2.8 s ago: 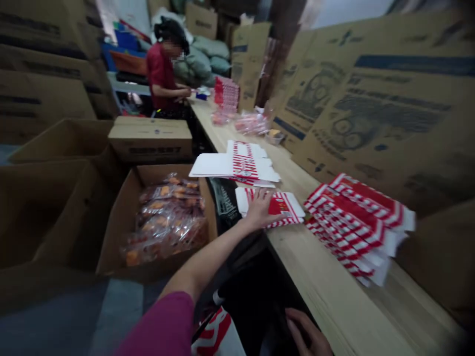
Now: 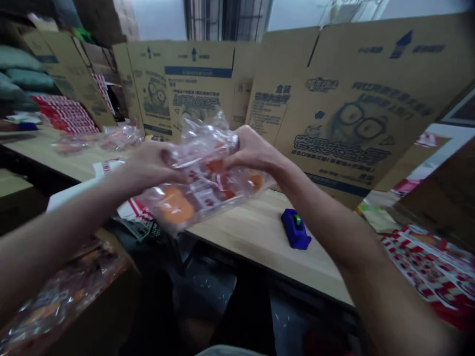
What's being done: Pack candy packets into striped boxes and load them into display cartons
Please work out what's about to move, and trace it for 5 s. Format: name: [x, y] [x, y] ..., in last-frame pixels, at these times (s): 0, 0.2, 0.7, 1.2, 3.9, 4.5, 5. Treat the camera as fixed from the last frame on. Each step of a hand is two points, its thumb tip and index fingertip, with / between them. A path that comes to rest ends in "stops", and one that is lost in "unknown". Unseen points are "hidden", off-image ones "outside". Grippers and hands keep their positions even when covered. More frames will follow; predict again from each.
bunch of clear candy packets: [204, 178] [262, 179] [264, 202] [269, 200] stops
red and white striped box: [203, 165] [203, 165] [203, 165] [203, 165] [230, 222] [200, 240] [210, 238]
clear candy packet: hidden hidden hidden hidden [228, 281] [275, 285] [259, 264]
blue tape dispenser: [296, 228] [296, 228] [296, 228] [299, 226] [323, 237] stops
left hand: [205, 177]/[198, 168] [251, 180]/[245, 174] unknown
right hand: [219, 167]/[221, 161] [268, 167]/[269, 164] [260, 170]/[262, 173] [293, 200]/[306, 189] [226, 280]/[227, 270] [296, 279]/[283, 246] [266, 255]/[247, 240]

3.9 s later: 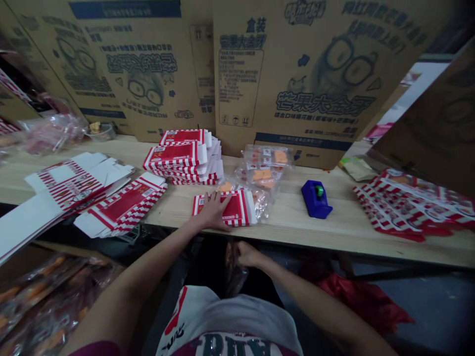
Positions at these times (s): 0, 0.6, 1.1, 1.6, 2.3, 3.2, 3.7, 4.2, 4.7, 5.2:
red and white striped box: [224, 208] [197, 236] [206, 230] [208, 232] [223, 234] [247, 282] [245, 282] [246, 280] [255, 273] [257, 269]
clear candy packet: [236, 267] [285, 262] [264, 244] [259, 238] hidden hidden hidden hidden hidden hidden
left hand: [230, 231]/[230, 195] [197, 260]/[208, 221] [214, 251]/[221, 214] [214, 254]/[221, 217] [237, 258]/[222, 216] [236, 245]/[231, 245] [236, 243]/[237, 248] [239, 247]/[239, 249] [249, 243]/[245, 243] [250, 240]/[246, 241]
right hand: [234, 266]/[232, 257] [305, 251]/[286, 222] [269, 233]/[247, 223] [254, 229]/[236, 221] [255, 243]/[265, 230] [262, 248]/[267, 238] [262, 246]/[260, 248] [261, 248]/[262, 248] [333, 205]/[331, 206] [330, 203]/[329, 207]

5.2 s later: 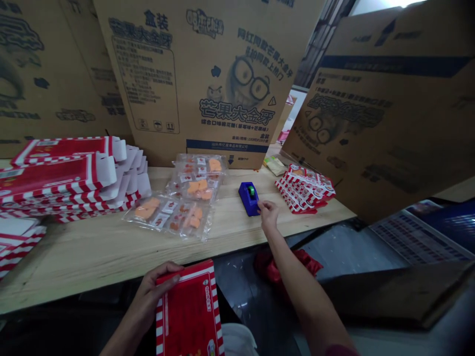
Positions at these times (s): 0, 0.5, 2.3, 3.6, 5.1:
red and white striped box: [189, 311] [189, 325] [272, 203] [274, 207] [274, 207]
red and white striped box: [52, 176] [52, 176] [58, 174] [110, 282] [170, 276]
clear candy packet: [171, 215] [171, 215] [171, 215] [182, 249] hidden
left hand: [181, 273]/[179, 273] [183, 275]/[180, 272] [85, 181]/[55, 150] [130, 306]/[128, 250] [187, 279]/[152, 245]
right hand: [258, 201]/[259, 204] [259, 212]/[259, 218] [282, 220]/[277, 211] [163, 244]/[150, 246] [192, 266]/[212, 236]

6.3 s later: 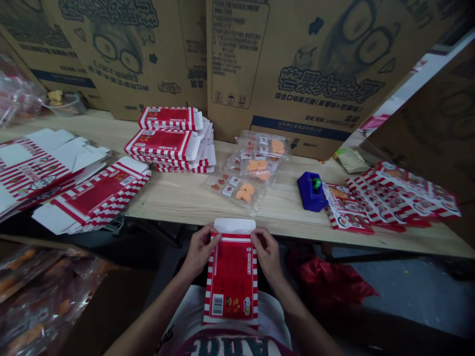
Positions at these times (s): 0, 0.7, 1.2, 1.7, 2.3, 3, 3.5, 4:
red and white striped box: [232, 274] [227, 279] [229, 272] [245, 270] [250, 267] [258, 262] [262, 275] [260, 280]
left hand: [221, 236]/[218, 241] [219, 239]/[220, 239] [222, 232]/[221, 238] [237, 239]/[237, 233] [241, 236]/[235, 237] [243, 232]/[238, 234] [251, 236]/[246, 235] [262, 240]/[256, 240]
right hand: [252, 236]/[252, 238] [242, 238]/[241, 237] [245, 230]/[248, 236] [262, 234]/[262, 233] [282, 228]/[277, 226] [328, 198]/[325, 203] [311, 210]/[310, 216] [262, 245]/[268, 236]

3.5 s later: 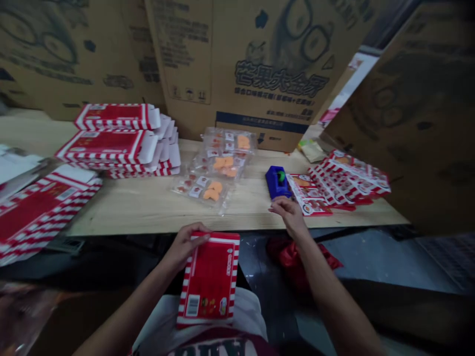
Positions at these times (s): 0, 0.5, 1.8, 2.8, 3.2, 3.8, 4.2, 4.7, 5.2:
red and white striped box: [210, 278] [212, 281] [308, 191] [304, 189] stops
red and white striped box: [105, 145] [105, 145] [114, 145] [48, 275] [41, 290] [115, 237] [129, 238] [133, 235] [193, 264]
clear candy packet: [203, 188] [203, 188] [203, 188] [165, 203] [151, 211] [174, 199] [182, 201] hidden hidden
left hand: [210, 236]/[206, 237] [220, 239]/[216, 240] [125, 159]/[118, 129] [74, 292]/[71, 239] [74, 306]/[67, 251] [143, 243]/[118, 209] [147, 253]/[134, 211] [158, 240]/[123, 209] [176, 245]/[172, 221]
right hand: [269, 202]/[269, 207] [223, 244]/[230, 233] [326, 213]/[320, 202] [160, 225]/[147, 232] [120, 211]/[124, 212] [151, 201]/[147, 203] [193, 183]/[194, 178] [170, 217]/[188, 208] [214, 232]/[216, 217]

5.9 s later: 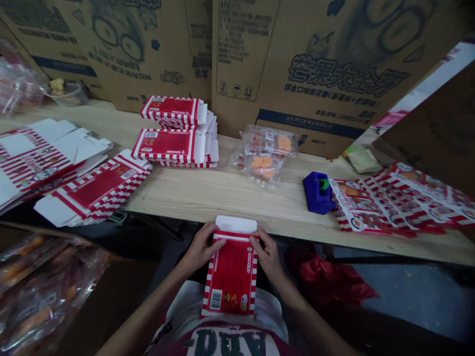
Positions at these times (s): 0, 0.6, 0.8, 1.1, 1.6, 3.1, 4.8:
red and white striped box: [232, 269] [229, 272] [230, 272] [231, 271] [235, 271] [241, 271] [334, 215]
left hand: [224, 239]/[222, 239] [221, 233]/[221, 239] [225, 231]/[222, 232] [226, 232]/[224, 235] [236, 230]/[231, 234] [241, 233]/[236, 231] unknown
right hand: [251, 238]/[249, 242] [248, 235]/[244, 237] [244, 233]/[246, 232] [250, 233]/[250, 236] [252, 232]/[255, 236] [325, 211]/[322, 214] [407, 240]/[407, 230]

